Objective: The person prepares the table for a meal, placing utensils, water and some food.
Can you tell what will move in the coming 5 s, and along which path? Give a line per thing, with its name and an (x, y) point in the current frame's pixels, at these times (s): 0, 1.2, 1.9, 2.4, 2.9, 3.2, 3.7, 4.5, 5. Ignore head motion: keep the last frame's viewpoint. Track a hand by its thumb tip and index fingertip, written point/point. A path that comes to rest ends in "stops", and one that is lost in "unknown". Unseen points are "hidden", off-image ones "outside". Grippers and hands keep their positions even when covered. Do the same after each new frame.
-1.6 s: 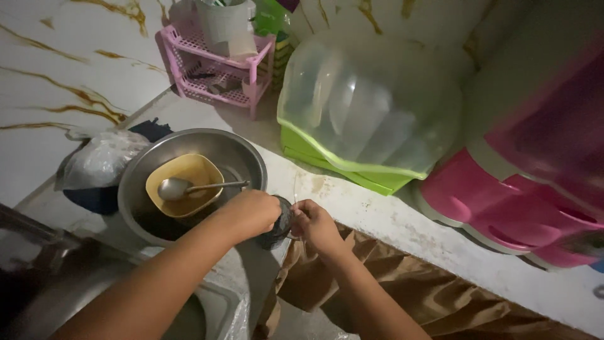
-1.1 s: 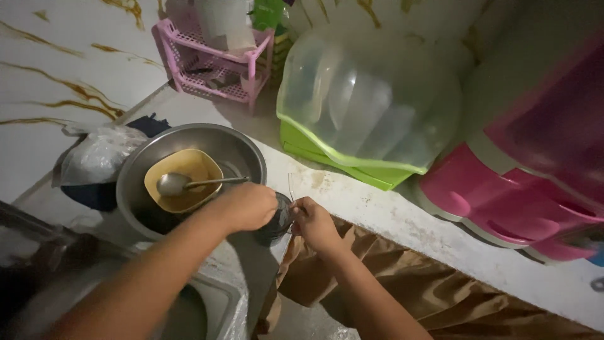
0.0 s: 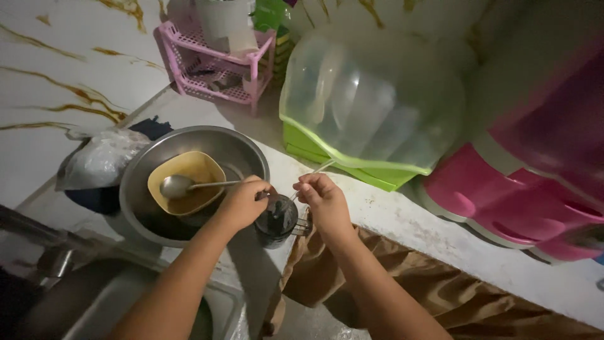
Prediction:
dark lidded glass mug: (277, 220) (281, 214) (326, 208) (507, 269) outside outside outside hidden hidden
clear straw: (311, 178) hidden (329, 196) (516, 260) outside outside hidden hidden hidden
left hand: (266, 199)/(271, 195) (288, 230)/(257, 178) (339, 238)/(298, 165) (498, 303)/(501, 219) outside outside unknown
right hand: (304, 185)/(301, 183) (298, 216)/(297, 201) (351, 203)/(337, 210) (542, 277)/(525, 286) outside outside unknown

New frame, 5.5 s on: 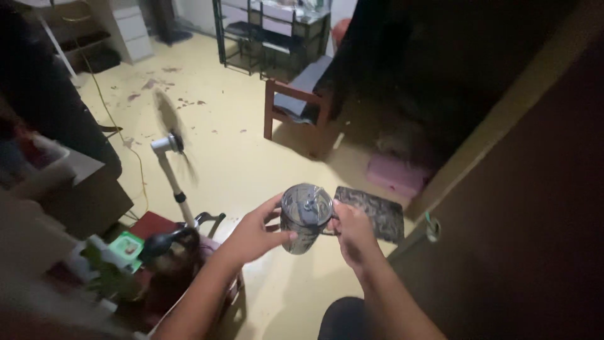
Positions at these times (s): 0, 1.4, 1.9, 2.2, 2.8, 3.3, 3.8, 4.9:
dark lidded glass mug: (305, 216) (289, 72) (262, 44) (247, 24) outside outside outside outside
clear straw: (311, 198) (291, 63) (262, 34) (248, 16) outside outside outside hidden
left hand: (293, 237)/(288, 193) (277, 70)/(278, 66) (252, 39)/(252, 38) (237, 19)/(238, 18) outside outside outside outside
right hand: (337, 201)/(330, 208) (303, 67)/(301, 72) (273, 36)/(273, 40) (258, 18)/(257, 22) outside outside outside outside

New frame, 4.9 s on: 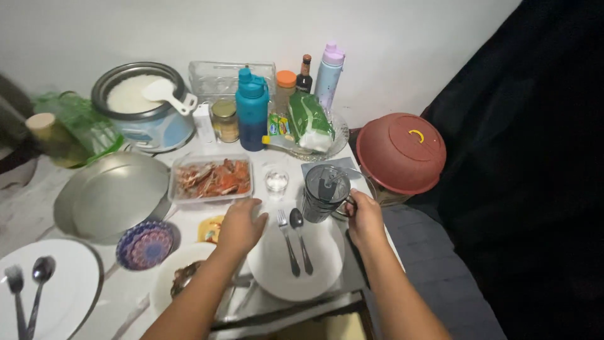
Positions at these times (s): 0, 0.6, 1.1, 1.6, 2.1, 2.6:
dark lidded glass mug: (325, 192) (312, 172) (306, 171) stops
left hand: (265, 216)/(258, 203) (292, 194)/(268, 165) (287, 188)/(264, 166) (285, 189)/(262, 164) (289, 194)/(267, 163) (278, 211)/(252, 182)
right hand: (354, 190)/(351, 199) (335, 177)/(330, 186) (327, 176)/(319, 182) (328, 180)/(321, 187) (333, 182)/(324, 190) (348, 203)/(347, 202)

